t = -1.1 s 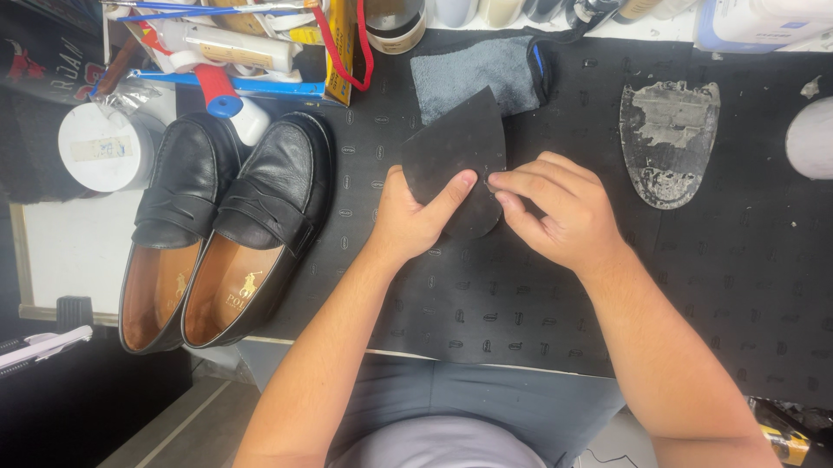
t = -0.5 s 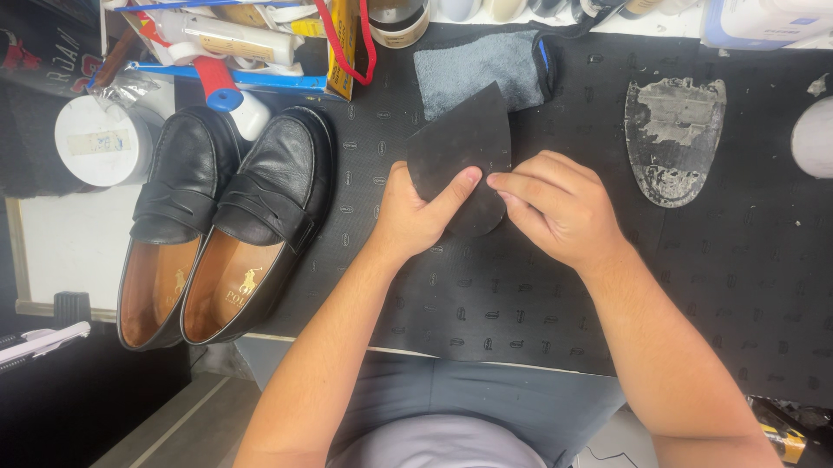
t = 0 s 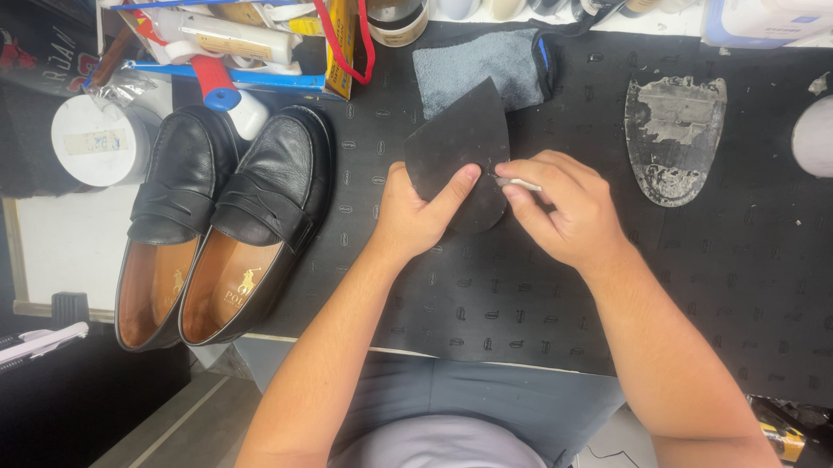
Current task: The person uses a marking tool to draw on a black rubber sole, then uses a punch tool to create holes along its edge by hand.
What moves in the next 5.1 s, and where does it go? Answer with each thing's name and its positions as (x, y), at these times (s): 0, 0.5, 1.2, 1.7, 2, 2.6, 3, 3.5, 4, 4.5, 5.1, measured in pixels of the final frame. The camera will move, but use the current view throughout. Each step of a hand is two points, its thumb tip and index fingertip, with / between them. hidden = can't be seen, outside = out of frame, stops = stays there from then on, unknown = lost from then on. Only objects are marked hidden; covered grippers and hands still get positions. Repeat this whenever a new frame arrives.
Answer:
black rubber sole piece: (463, 151) (460, 146) (457, 145) (457, 144) (448, 139) (451, 141) (453, 141) (455, 143) (453, 142) (458, 155) (482, 138)
small metal punch tool: (518, 183) hidden hidden (512, 172) (509, 176) (501, 171) (507, 171) (512, 170) (517, 170) (534, 171) (554, 168)
left hand: (474, 170)/(475, 166) (473, 170)/(475, 162) (471, 168)/(474, 155) (470, 168)/(472, 150) (459, 163)/(467, 155) (458, 169)/(468, 148) (459, 171)/(470, 152) (460, 171)/(470, 149) (461, 168)/(472, 149) (467, 181)/(469, 154) (456, 160)/(456, 145)
right hand: (506, 185)/(504, 170) (498, 183)/(497, 168) (496, 177)/(496, 165) (503, 175)/(502, 156) (495, 177)/(502, 161) (490, 173)/(491, 156) (491, 172)/(492, 156) (498, 170)/(500, 155) (505, 171)/(506, 158) (511, 185)/(530, 144) (535, 165)/(528, 165)

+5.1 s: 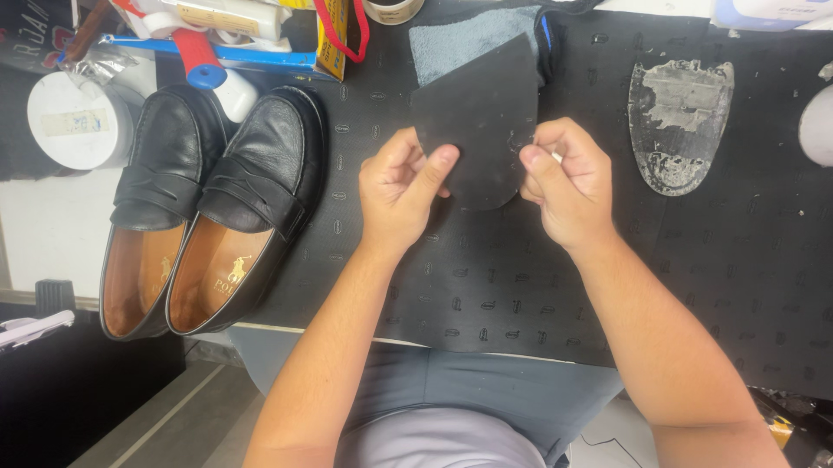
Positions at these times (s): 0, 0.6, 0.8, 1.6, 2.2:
black rubber sole piece: (479, 125) (470, 138) (481, 138) (481, 160) (478, 149)
small metal punch tool: (553, 156) (534, 173) (535, 174) (547, 165) (502, 164)
left hand: (452, 148)/(453, 132) (430, 161)/(394, 138) (490, 192)/(476, 133) (470, 181)/(482, 133) (464, 168)/(477, 130)
right hand: (534, 153)/(527, 153) (507, 175)/(499, 175) (510, 179)/(506, 183) (539, 172)/(547, 156) (516, 173)/(512, 164)

